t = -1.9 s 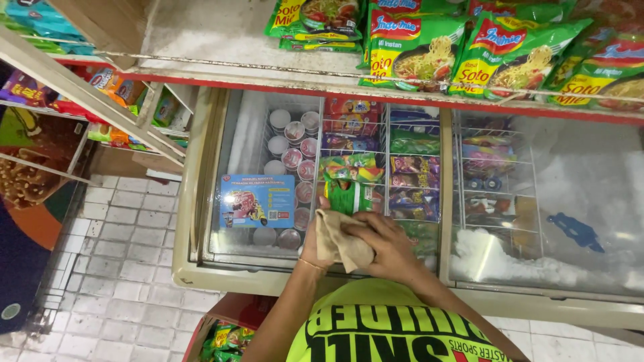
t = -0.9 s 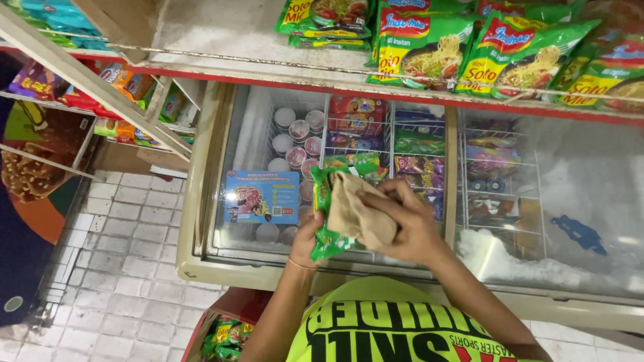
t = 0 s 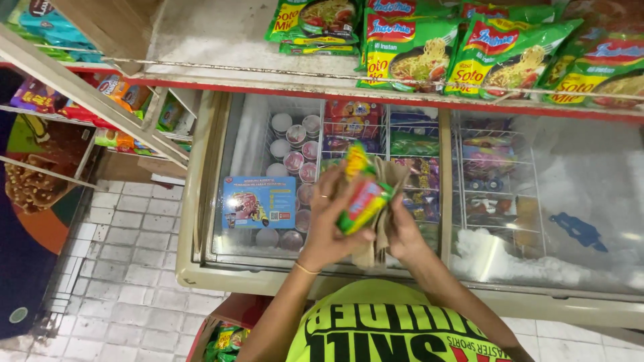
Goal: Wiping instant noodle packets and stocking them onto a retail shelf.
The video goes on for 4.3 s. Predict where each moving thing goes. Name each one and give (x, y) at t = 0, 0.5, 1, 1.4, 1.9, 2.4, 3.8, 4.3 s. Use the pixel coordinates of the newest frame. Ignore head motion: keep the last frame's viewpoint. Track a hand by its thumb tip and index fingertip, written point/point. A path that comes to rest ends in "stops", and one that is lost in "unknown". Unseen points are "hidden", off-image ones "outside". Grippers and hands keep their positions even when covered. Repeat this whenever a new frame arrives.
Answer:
beige cloth: (380, 216) (377, 207) (367, 197) (393, 216) (423, 211) (405, 136) (381, 19) (374, 18)
green Indomie noodle packet: (362, 196) (367, 206) (332, 199) (327, 189) (339, 201) (318, 125) (319, 41) (319, 38)
left hand: (380, 238)/(363, 175) (359, 217)/(340, 193) (347, 212)/(321, 199) (331, 208)/(303, 206) (242, 237)/(307, 182) (324, 150)/(309, 123) (279, 17)/(276, 27) (286, 11)/(275, 31)
right hand: (406, 190)/(371, 191) (401, 192)/(378, 192) (355, 226)/(370, 197) (404, 206)/(384, 197) (429, 240)/(408, 174) (409, 181)/(401, 119) (385, 10)/(382, 16) (371, 9)/(373, 14)

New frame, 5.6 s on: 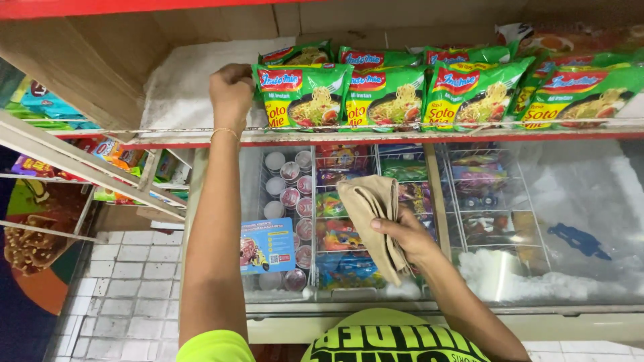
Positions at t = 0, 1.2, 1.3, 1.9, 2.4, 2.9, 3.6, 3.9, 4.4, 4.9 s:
beige cloth: (374, 219) (388, 236) (392, 242) (348, 301) (324, 318) (314, 352) outside outside (318, 336) (343, 281)
green Indomie noodle packet: hidden hidden hidden hidden hidden hidden outside outside outside (318, 322)
left hand: (246, 82)/(253, 69) (263, 88)/(258, 94) (293, 153)/(293, 157) outside outside outside outside outside outside/(284, 341) (288, 333)/(309, 307)
right hand: (376, 227)/(375, 216) (399, 226)/(377, 218) (408, 223)/(382, 227) (346, 298)/(338, 301) (322, 335)/(318, 305) outside/(312, 351) outside outside outside/(315, 316) (349, 301)/(349, 262)

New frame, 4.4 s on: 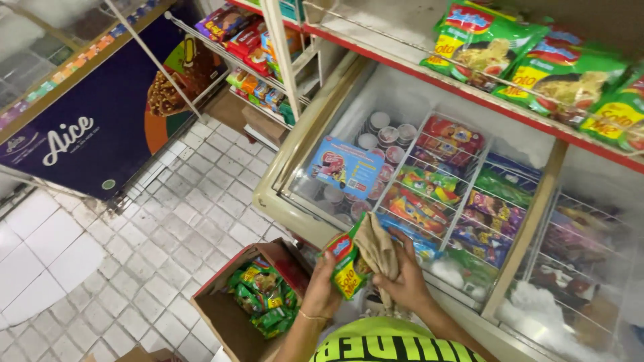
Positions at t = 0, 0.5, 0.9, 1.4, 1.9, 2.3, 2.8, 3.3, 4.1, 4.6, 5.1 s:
beige cloth: (376, 249) (414, 226) (398, 206) (452, 200) (476, 234) (504, 217) (536, 240) (499, 226) (470, 206) (464, 208) (485, 225)
green Indomie noodle packet: (348, 261) (385, 237) (394, 210) (441, 182) (473, 182) (466, 240) (457, 231) (445, 232) (485, 241) (452, 243) (431, 226)
left hand: (330, 251)/(346, 238) (359, 227)/(381, 223) (369, 188)/(389, 189) (428, 171)/(429, 167) (476, 205)/(477, 169) (463, 221)/(459, 204) (450, 228)/(450, 215) (441, 235)/(433, 213) (493, 276)/(500, 233) (426, 218)/(428, 223) (393, 195)/(410, 200)
right hand: (370, 276)/(380, 235) (412, 244)/(428, 214) (392, 227)/(412, 199) (415, 222)/(461, 198) (482, 242)/(462, 229) (487, 255)/(467, 241) (503, 250)/(527, 239) (481, 245)/(505, 230) (479, 245)/(457, 238) (473, 250)/(456, 239) (478, 242)/(468, 238)

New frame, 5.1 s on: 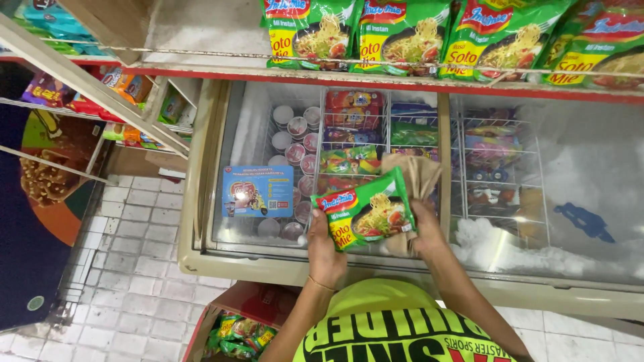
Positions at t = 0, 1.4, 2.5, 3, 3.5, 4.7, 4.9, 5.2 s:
beige cloth: (415, 181) (382, 186) (294, 55) outside outside (349, 166) (374, 203) (403, 197)
green Indomie noodle packet: (364, 211) (347, 203) (210, 66) outside (245, 6) (253, 10) outside outside
left hand: (311, 208)/(330, 205) (328, 193)/(330, 199) (201, 71)/(190, 66) outside outside/(227, 0) (242, 24)/(238, 12) outside (229, 105)/(228, 102)
right hand: (414, 201)/(406, 199) (374, 200)/(385, 189) (292, 92)/(295, 64) (308, 16)/outside (327, 21)/outside (361, 193)/(356, 178) (383, 216)/(378, 209) (406, 193)/(386, 190)

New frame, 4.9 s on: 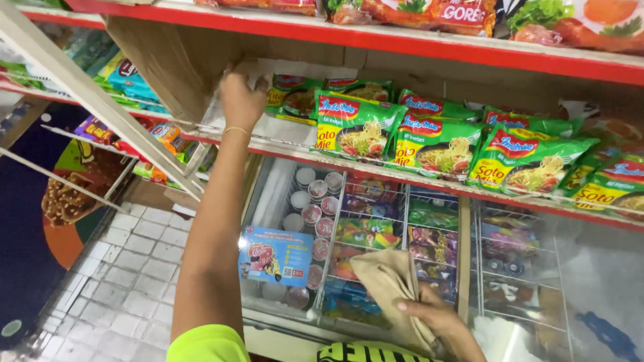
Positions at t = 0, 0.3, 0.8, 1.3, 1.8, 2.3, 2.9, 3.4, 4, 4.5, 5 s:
beige cloth: (392, 290) (424, 289) (378, 206) (369, 188) (365, 193) (364, 219) (383, 276) (311, 342) outside outside outside
left hand: (264, 81)/(256, 68) (272, 187)/(271, 184) (314, 74)/(306, 77) (390, 91)/(381, 80) (397, 101)/(399, 86) (398, 92)/(419, 77) (364, 283)/(360, 282) outside outside outside outside
right hand: (401, 306)/(396, 296) (429, 287)/(407, 279) (378, 240)/(384, 190) (366, 219)/(369, 181) (359, 224)/(361, 178) (364, 246)/(364, 200) (388, 273)/(378, 269) (304, 352)/(304, 331) outside outside outside

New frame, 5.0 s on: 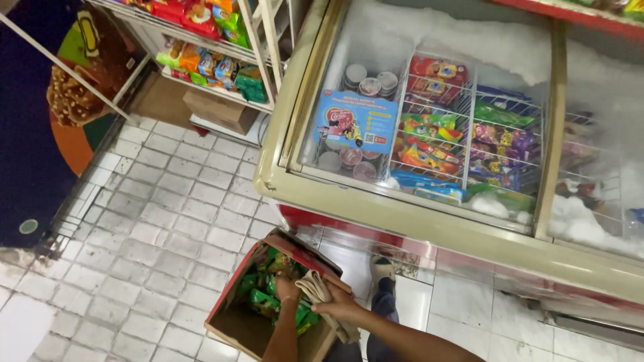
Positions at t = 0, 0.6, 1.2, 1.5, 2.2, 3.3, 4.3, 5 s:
beige cloth: (322, 299) (317, 299) (492, 237) (547, 221) (538, 206) (535, 179) (546, 194) (552, 149)
green Indomie noodle packet: (282, 269) (315, 276) (449, 246) (524, 214) (525, 182) (491, 159) (469, 173) (510, 159)
left hand: (298, 273)/(294, 275) (298, 305)/(297, 294) (421, 255)/(415, 250) (503, 197)/(504, 188) (482, 193)/(492, 186) (479, 148)/(497, 151) (461, 158)/(469, 153) (503, 148)/(487, 134)
right hand: (316, 308)/(316, 284) (321, 324)/(321, 284) (498, 245)/(484, 225) (546, 228)/(541, 212) (532, 226)/(546, 198) (534, 201)/(547, 168) (538, 225)/(557, 181) (538, 166)/(535, 144)

